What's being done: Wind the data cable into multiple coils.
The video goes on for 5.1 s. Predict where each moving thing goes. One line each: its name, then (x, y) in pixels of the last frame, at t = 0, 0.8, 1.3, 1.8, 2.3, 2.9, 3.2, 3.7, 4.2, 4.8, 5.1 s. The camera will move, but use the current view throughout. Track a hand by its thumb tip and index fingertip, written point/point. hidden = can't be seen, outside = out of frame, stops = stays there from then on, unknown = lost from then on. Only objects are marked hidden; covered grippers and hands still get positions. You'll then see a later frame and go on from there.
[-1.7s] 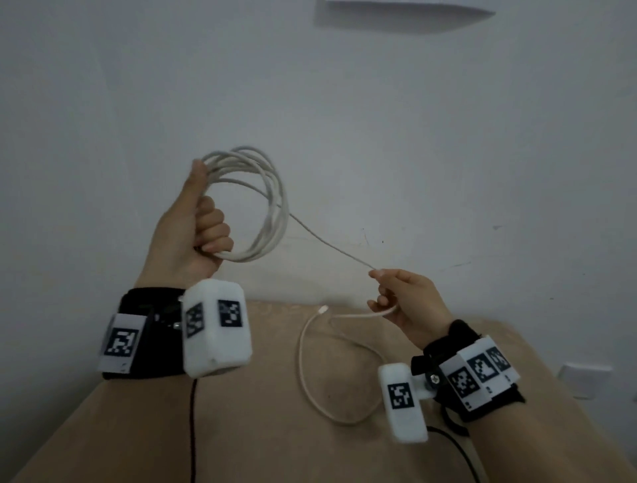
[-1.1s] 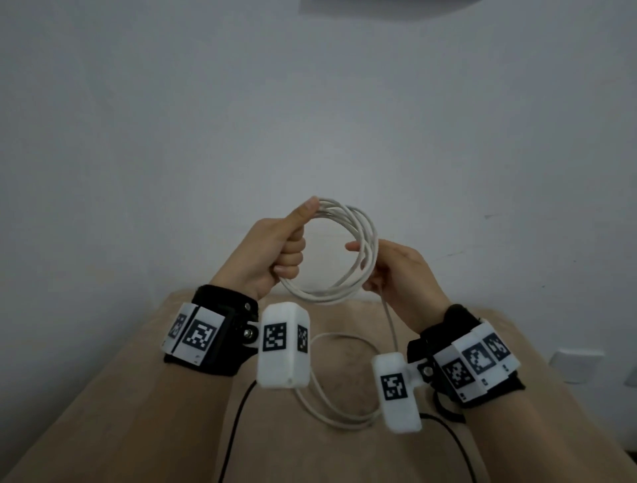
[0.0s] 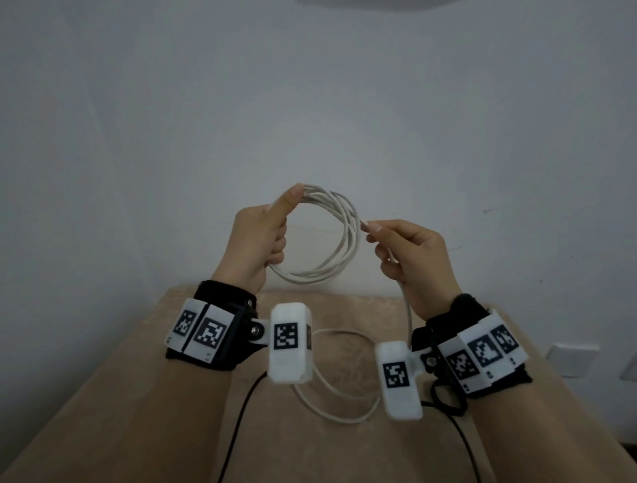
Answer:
white data cable: (315, 235) (348, 245) (348, 244) (357, 248) (339, 293) (321, 259) (321, 254) (319, 251) (337, 253) (342, 296) (341, 301)
left hand: (302, 186)/(283, 218) (310, 205)/(300, 247) (306, 209)/(303, 253) (320, 217)/(335, 244) (357, 222)/(338, 273) (304, 192)/(286, 229) (290, 197)/(285, 229) (278, 215)/(278, 250) (301, 226)/(301, 259) (339, 218)/(339, 273) (369, 234)/(341, 274)
right hand: (372, 229)/(364, 231) (387, 222)/(380, 229) (386, 227)/(366, 218) (394, 227)/(386, 231) (354, 249)/(341, 264) (356, 249)/(340, 251) (358, 234)/(333, 240) (354, 229)/(333, 231) (372, 227)/(360, 228) (351, 251)/(330, 261) (352, 236)/(334, 263)

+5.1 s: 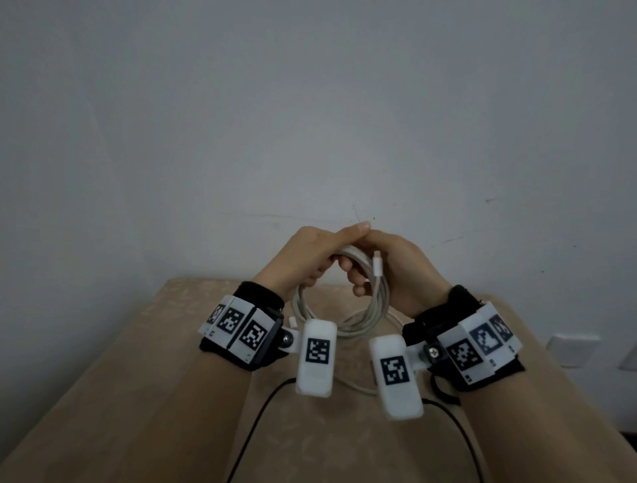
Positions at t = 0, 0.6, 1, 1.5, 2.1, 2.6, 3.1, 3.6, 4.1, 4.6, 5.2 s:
white data cable: (340, 291) (332, 251) (332, 257) (332, 308) (306, 259) (311, 239) (339, 244) (340, 294) (325, 246) (324, 229) (339, 256)
left hand: (369, 223)/(341, 263) (305, 191)/(294, 227) (300, 195)/(313, 231) (360, 225)/(327, 285) (288, 187)/(288, 236) (265, 195)/(271, 228) (311, 225)/(303, 237) (362, 226)/(334, 268) (305, 185)/(276, 223) (289, 195)/(283, 236) (309, 207)/(314, 237)
right hand: (352, 226)/(333, 252) (360, 213)/(324, 235) (358, 212)/(354, 241) (320, 260)/(325, 290) (336, 251)/(320, 255) (348, 225)/(317, 238) (375, 208)/(367, 236) (345, 237)/(350, 272) (382, 207)/(331, 232) (372, 206)/(335, 229) (367, 220)/(370, 241)

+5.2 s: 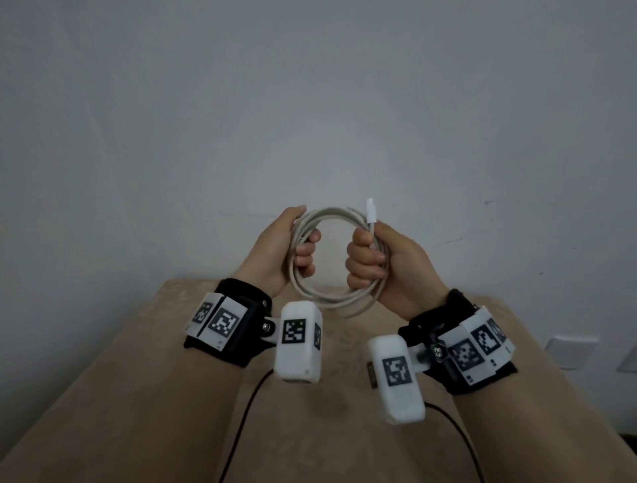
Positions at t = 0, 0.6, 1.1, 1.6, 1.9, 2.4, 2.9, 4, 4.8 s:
white data cable: (338, 257) (326, 295) (337, 250) (342, 288) (339, 282) (311, 247) (311, 265) (297, 221) (296, 208)
left hand: (308, 208)/(313, 238) (365, 236)/(326, 269) (311, 186)/(293, 228) (329, 234)/(331, 272) (353, 244)/(335, 259) (306, 204)/(278, 221) (323, 226)/(287, 233) (280, 182)/(259, 207) (273, 173)/(265, 209)
right hand: (366, 221)/(369, 242) (340, 231)/(326, 272) (369, 204)/(350, 234) (354, 231)/(354, 262) (356, 223)/(342, 259) (382, 222)/(370, 237) (424, 197)/(409, 209) (380, 214)/(362, 219) (332, 239)/(327, 251)

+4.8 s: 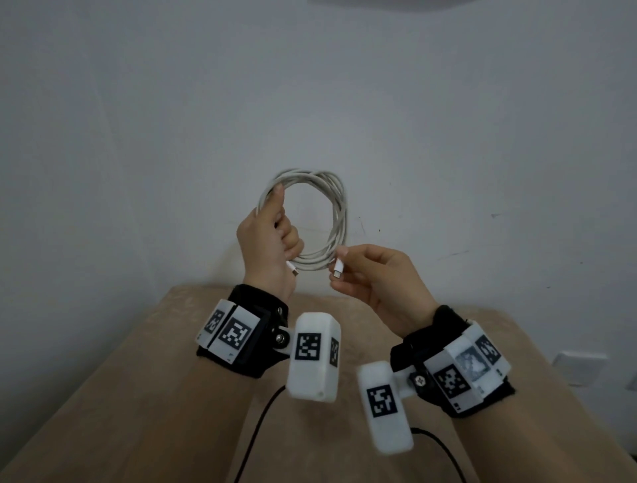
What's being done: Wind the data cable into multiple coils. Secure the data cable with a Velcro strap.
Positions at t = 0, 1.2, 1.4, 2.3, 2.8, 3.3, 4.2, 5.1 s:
white data cable: (305, 219) (340, 257) (342, 280) (355, 273) (364, 272) (364, 272) (372, 288) (401, 307)
left hand: (283, 185)/(274, 220) (322, 224)/(322, 238) (337, 224)/(333, 254) (340, 213)/(315, 251) (350, 211)/(325, 249) (346, 212)/(364, 244) (369, 228)/(367, 261) (404, 251)/(404, 281)
right hand: (339, 250)/(334, 262) (370, 246)/(368, 252) (364, 253)/(361, 261) (382, 239)/(369, 252) (388, 217)/(389, 246) (385, 224)/(361, 241) (417, 236)/(400, 250) (465, 363)/(455, 362)

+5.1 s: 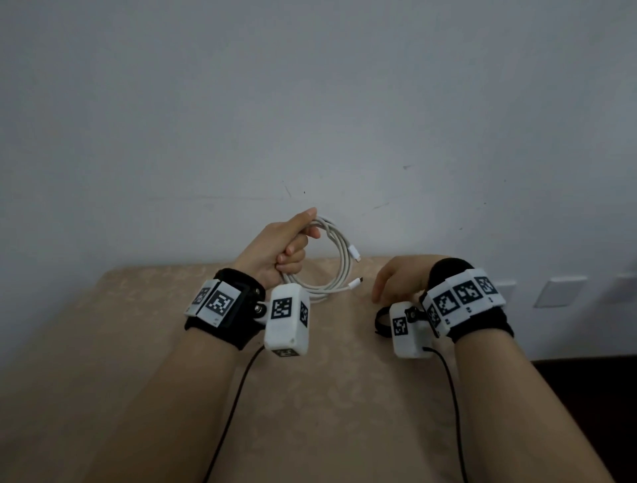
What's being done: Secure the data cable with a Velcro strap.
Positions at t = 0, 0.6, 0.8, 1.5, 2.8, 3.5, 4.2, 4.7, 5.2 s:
white data cable: (317, 259) (298, 244) (286, 231) (269, 214) (257, 218) (259, 226) (269, 235) (276, 240) (283, 246)
black Velcro strap: (385, 322) (349, 275) (302, 211) (280, 234) (264, 187) (250, 185) (279, 186) (291, 182) (294, 183)
left hand: (315, 207)/(317, 235) (297, 193)/(300, 223) (282, 178)/(292, 208) (251, 153)/(287, 190) (264, 181)/(259, 176) (251, 184)/(254, 179) (273, 192)/(274, 192) (280, 195)/(282, 196) (283, 196)/(288, 199)
right hand: (380, 301)/(374, 302) (347, 269)/(347, 272) (309, 211)/(299, 208) (278, 205)/(279, 222) (280, 176)/(263, 185) (275, 182)/(274, 183) (275, 202)/(282, 197) (295, 181)/(289, 174) (301, 177)/(296, 173)

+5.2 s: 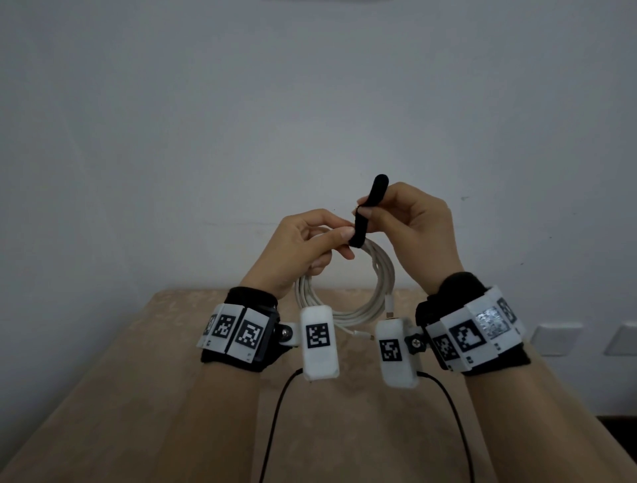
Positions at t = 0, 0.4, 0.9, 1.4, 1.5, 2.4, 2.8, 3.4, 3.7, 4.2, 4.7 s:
white data cable: (345, 280) (339, 273) (337, 271) (346, 270) (346, 271) (335, 255) (333, 260) (339, 266) (329, 265) (333, 278) (326, 272)
black Velcro strap: (364, 217) (366, 219) (362, 222) (366, 232) (366, 234) (327, 216) (323, 221) (346, 228) (343, 236) (348, 249) (320, 231)
left hand: (347, 229)/(352, 231) (353, 237)/(350, 236) (354, 238)/(351, 236) (360, 238)/(356, 226) (361, 238)/(363, 223) (315, 205)/(322, 207) (315, 212)/(319, 213) (337, 223)/(341, 222) (333, 232)/(339, 228) (343, 235)/(346, 234) (311, 218)/(315, 227)
right hand: (367, 209)/(363, 206) (366, 213)/(363, 210) (360, 215)/(358, 216) (361, 219)/(357, 225) (364, 219)/(359, 216) (334, 242)/(331, 236) (327, 239)/(326, 242) (352, 214)/(349, 212) (346, 225)/(345, 221) (347, 240)/(328, 232) (342, 245)/(334, 251)

